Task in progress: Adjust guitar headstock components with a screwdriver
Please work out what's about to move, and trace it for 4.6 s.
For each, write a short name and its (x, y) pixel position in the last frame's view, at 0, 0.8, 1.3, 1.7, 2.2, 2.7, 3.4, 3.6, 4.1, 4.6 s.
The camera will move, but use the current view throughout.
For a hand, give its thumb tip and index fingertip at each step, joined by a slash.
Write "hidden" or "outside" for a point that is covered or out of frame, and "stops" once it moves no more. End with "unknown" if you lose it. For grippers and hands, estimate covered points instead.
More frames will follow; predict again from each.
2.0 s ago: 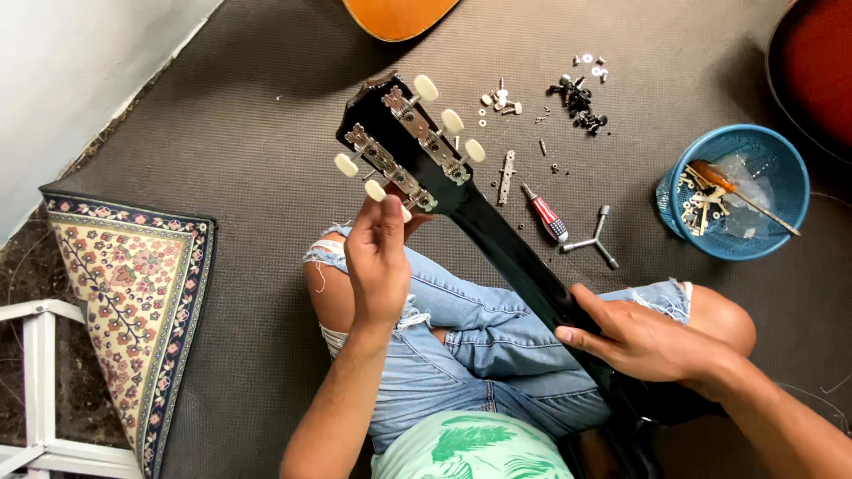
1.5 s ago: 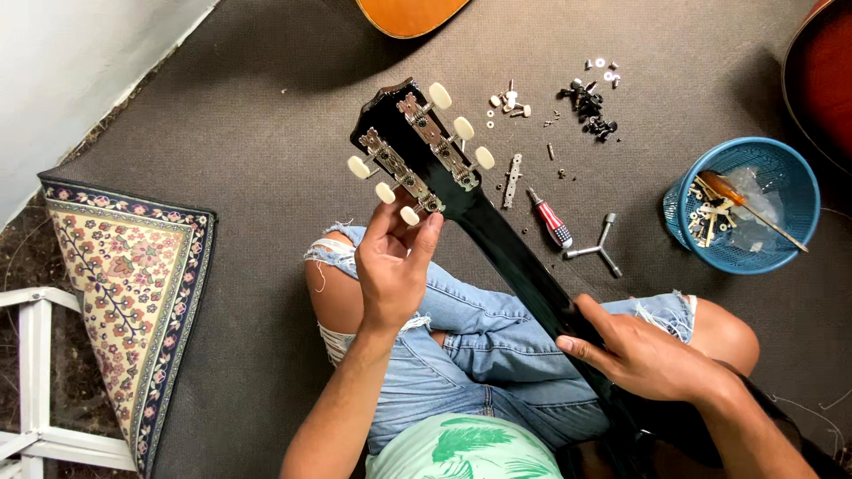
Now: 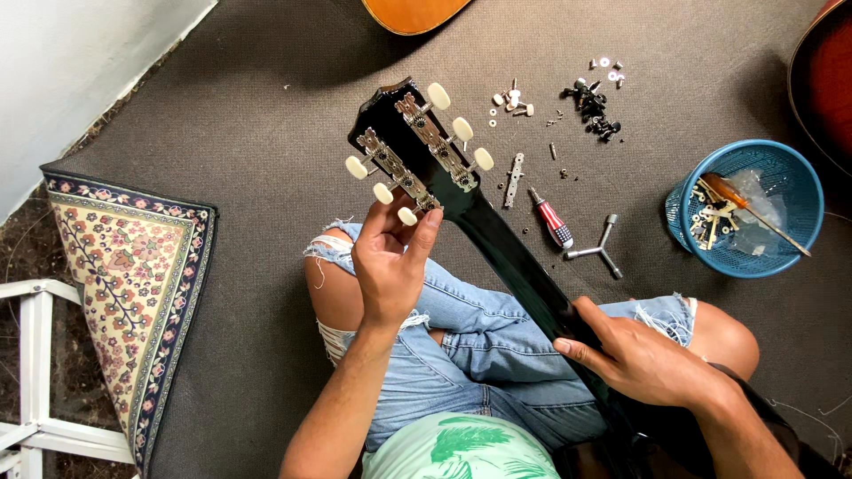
American flag pattern screwdriver: (554, 222) (554, 222) (554, 222) (554, 222) (554, 222) (554, 222) (554, 222) (554, 222) (544, 210) (599, 200)
left hand: (434, 215)/(420, 199) (375, 221)/(419, 201) (418, 219)/(429, 193) (433, 213)/(437, 194) (433, 210)/(429, 191) (435, 229)/(415, 211) (439, 223)/(415, 198) (432, 221)/(406, 195) (411, 223)/(396, 195) (410, 212)/(408, 211)
right hand: (560, 352)/(590, 342) (557, 353)/(586, 343) (556, 358)/(582, 348) (556, 356)/(583, 346) (554, 355)/(586, 347) (555, 356)/(585, 344) (572, 341)/(573, 307) (555, 264)/(564, 240) (551, 226)/(557, 217) (606, 211)/(620, 178)

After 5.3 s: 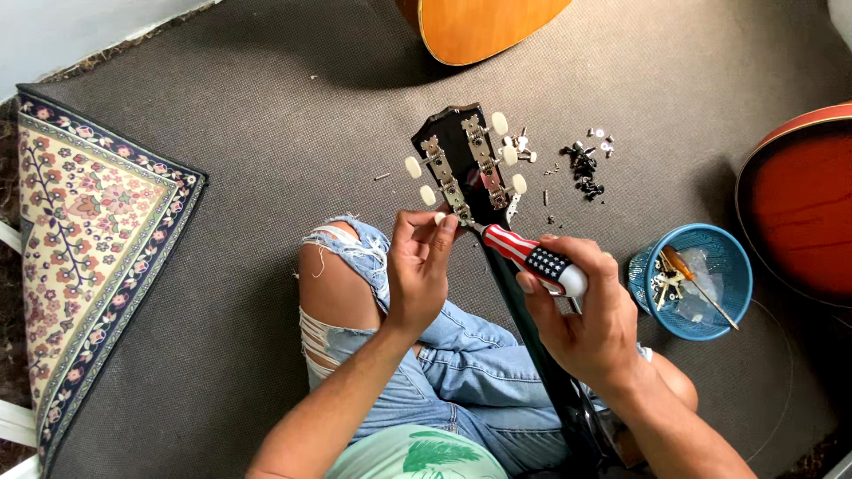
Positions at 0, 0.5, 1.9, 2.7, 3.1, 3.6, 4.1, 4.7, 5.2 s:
American flag pattern screwdriver: (530, 257) (511, 259) (491, 272) (497, 267) (487, 272) (499, 266) (508, 267) (506, 273) (506, 278)
left hand: (446, 224)/(441, 225) (449, 225)/(443, 228) (455, 234)/(447, 229) (458, 232)/(451, 227) (466, 231)/(458, 227) (466, 231)/(458, 229) (461, 228)/(456, 225) stops
right hand: (530, 277)/(556, 248) (505, 275)/(524, 244) (493, 288)/(522, 264) (502, 295)/(502, 268) (506, 298)/(498, 248) (509, 276)/(533, 235) (492, 285)/(536, 242) (480, 297)/(539, 239) (508, 288)/(511, 262)

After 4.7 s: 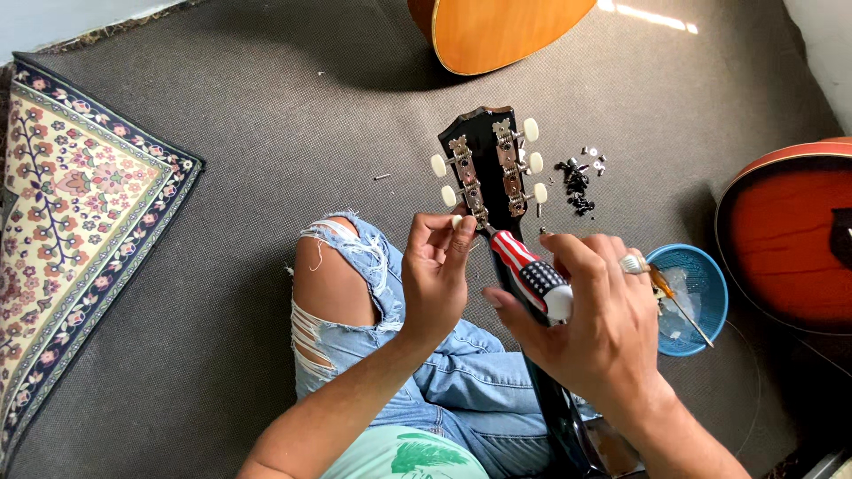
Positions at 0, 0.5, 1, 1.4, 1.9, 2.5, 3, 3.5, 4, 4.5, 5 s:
American flag pattern screwdriver: (527, 269) (525, 274) (555, 263) (509, 254) (511, 254) (514, 254) (503, 256) stops
left hand: (468, 229)/(461, 230) (468, 229)/(460, 228) (466, 224)/(459, 230) (465, 228)/(458, 232) (458, 230)/(454, 229) (472, 234)/(460, 221) (477, 236)/(459, 217) (474, 236)/(455, 217) stops
right hand: (489, 295)/(551, 242) (516, 288)/(523, 262) (513, 241)/(522, 237) (486, 228)/(488, 226) (485, 226)/(488, 225) (488, 228)/(492, 224) (480, 226)/(484, 225) stops

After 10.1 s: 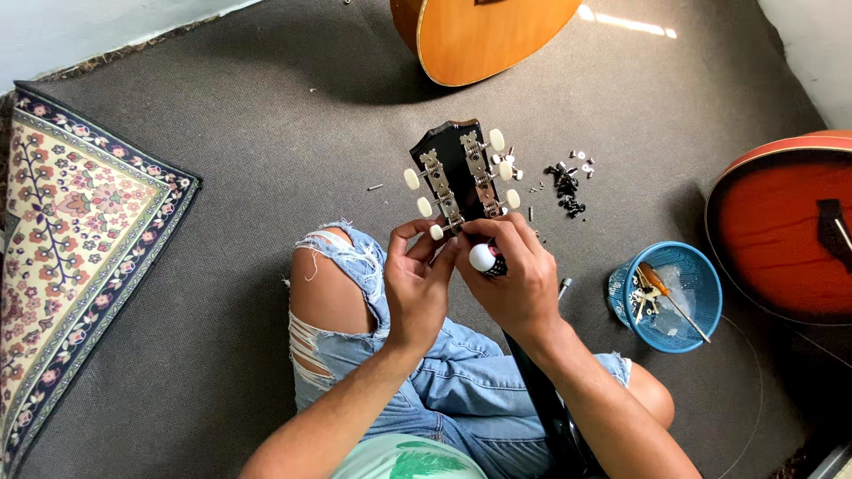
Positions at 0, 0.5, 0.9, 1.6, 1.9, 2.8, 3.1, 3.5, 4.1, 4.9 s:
American flag pattern screwdriver: (486, 258) (490, 253) (519, 257) (542, 251) (515, 259) (523, 278) stops
left hand: (456, 241)/(436, 227) (456, 241)/(436, 227) (452, 244)/(431, 226) (430, 237)/(415, 217) (422, 238)/(408, 217) (414, 242)/(410, 221) stops
right hand: (463, 234)/(466, 230) (458, 230)/(465, 230) (488, 229)/(486, 229) (539, 264)/(541, 257) (514, 275)/(514, 264) (507, 295)/(519, 282) stops

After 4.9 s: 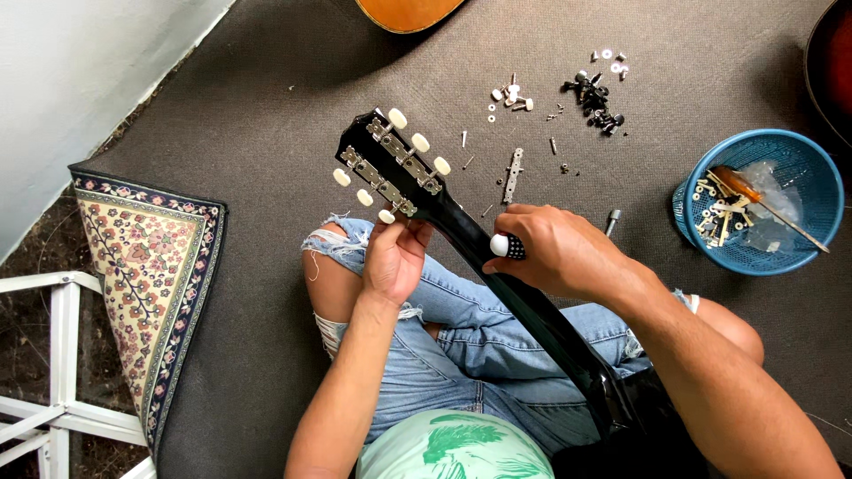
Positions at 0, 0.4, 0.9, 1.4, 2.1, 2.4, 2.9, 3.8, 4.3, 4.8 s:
black acoustic guitar: (527, 303) (527, 303) (527, 303) (532, 309) (535, 304) (539, 302) (543, 297) (537, 306) (519, 306) (514, 301)
American flag pattern screwdriver: (511, 246) (511, 245) (510, 247) (511, 245) (524, 284) (529, 286) (531, 278) (529, 279) (500, 282) (502, 275)
small metal tuner post: (552, 145) (552, 145) (552, 145) (552, 145) (552, 145) (552, 145) (555, 155) (553, 195) hidden hidden
small metal tuner post: hidden hidden hidden (429, 246) (486, 209) (507, 195) (538, 176) stops
left hand: (409, 218)/(402, 197) (403, 219)/(402, 204) (391, 211)/(395, 202) (417, 245)/(416, 236) (514, 187)/(513, 183) (546, 170)/(546, 160) (547, 153)/(547, 148) (557, 190)/(555, 190) (437, 230)/(431, 216) (405, 225)/(400, 216)
right hand: (496, 268)/(503, 250) (495, 267)/(503, 249) (494, 268)/(504, 250) (495, 268)/(505, 249) (498, 281)/(499, 275) (473, 296)/(503, 278) (502, 266)/(503, 272) (503, 276)/(501, 272) (509, 298)/(508, 279) (504, 295)/(506, 269)

